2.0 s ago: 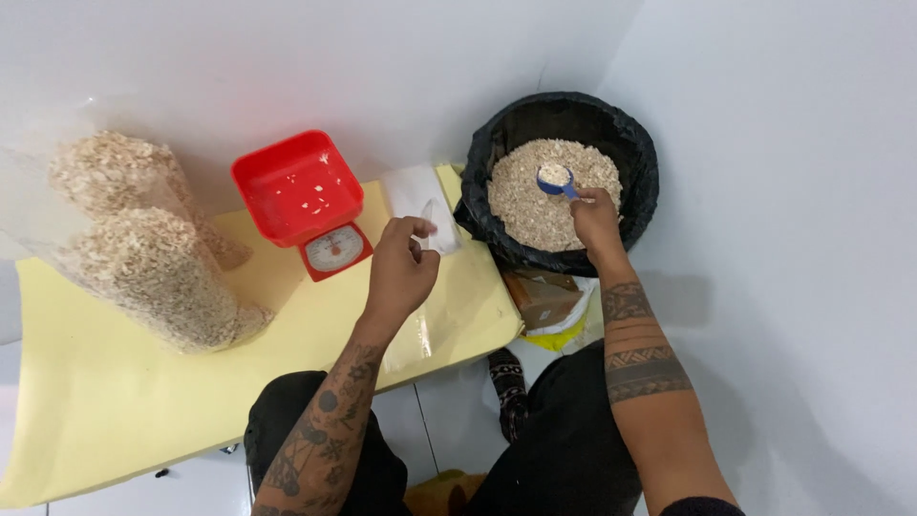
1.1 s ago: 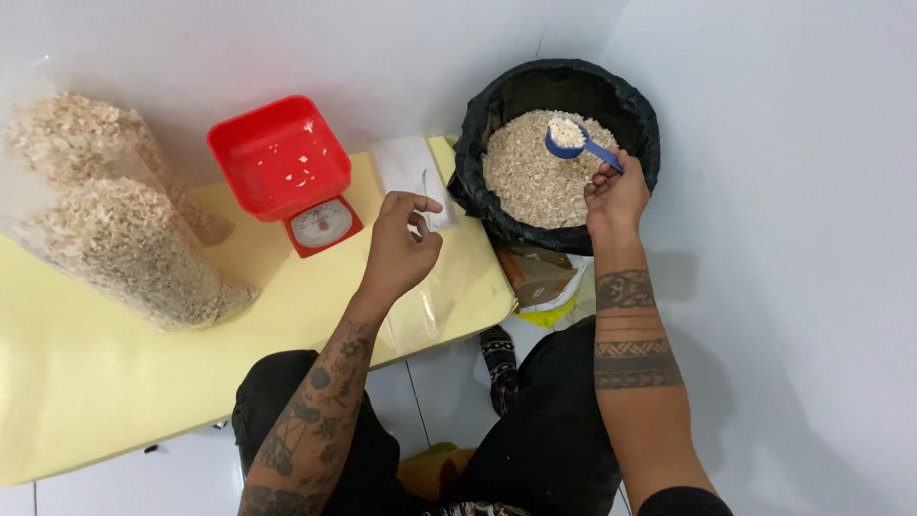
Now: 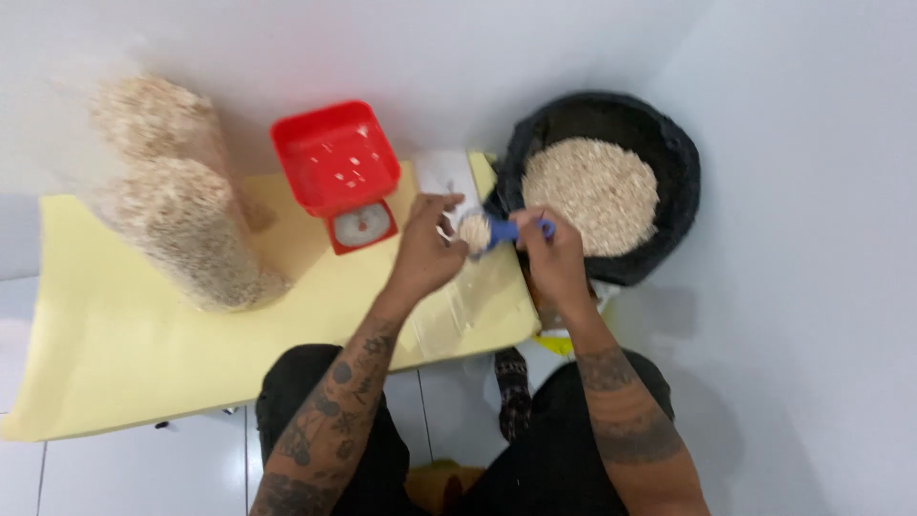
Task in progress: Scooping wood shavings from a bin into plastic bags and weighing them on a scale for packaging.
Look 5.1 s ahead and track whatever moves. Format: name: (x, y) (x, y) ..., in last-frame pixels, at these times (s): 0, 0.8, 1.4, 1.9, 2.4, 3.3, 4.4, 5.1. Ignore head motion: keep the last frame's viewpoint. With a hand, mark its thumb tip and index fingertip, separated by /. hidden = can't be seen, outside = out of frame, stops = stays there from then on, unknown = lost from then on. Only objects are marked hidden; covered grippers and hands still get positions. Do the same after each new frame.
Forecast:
blue plastic measuring scoop: (491, 231) (420, 248) (428, 239) (436, 239) (435, 232) (442, 228) (586, 174) (550, 204)
small clear plastic bag: (453, 298) (422, 293) (419, 287) (424, 284) (431, 281) (422, 286) stops
left hand: (456, 244)/(459, 197) (415, 253)/(421, 221) (402, 250)/(417, 233) (400, 252)/(422, 270) (405, 274)/(410, 225) (400, 262)/(408, 212) (409, 241)/(413, 200) (407, 240)/(401, 198)
right hand: (525, 214)/(514, 216) (437, 261)/(420, 252) (446, 251)/(430, 246) (451, 244)/(441, 240) (454, 239)/(442, 235) (474, 211)/(470, 208) (594, 176)/(595, 169) (557, 203)/(555, 198)

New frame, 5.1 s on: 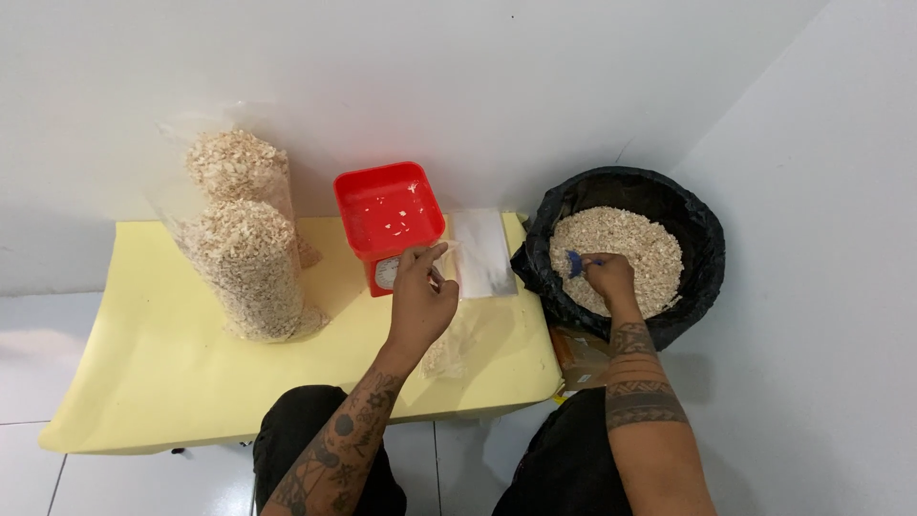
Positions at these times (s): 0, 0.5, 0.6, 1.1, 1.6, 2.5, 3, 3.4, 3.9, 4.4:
blue plastic measuring scoop: (576, 264) (583, 268) (586, 263) (612, 245) (617, 236) (545, 244) (482, 278) (495, 265) (528, 241) (575, 284)
small clear plastic bag: (451, 330) (463, 348) (467, 353) (457, 333) stops
left hand: (445, 287)/(443, 248) (471, 303)/(475, 261) (479, 309)/(483, 267) (456, 285)/(453, 246) (467, 296)/(466, 247) (467, 301)/(468, 251) (463, 296)/(460, 248) (451, 284)/(446, 242) stops
right hand: (583, 263)/(581, 258) (589, 269)/(602, 260) (598, 271)/(609, 259) (625, 264)/(630, 254) (631, 258)/(630, 251) (585, 254)/(575, 244) (514, 284)/(497, 280) (523, 268)/(520, 257) (570, 253)/(563, 246) (572, 273)/(574, 270)

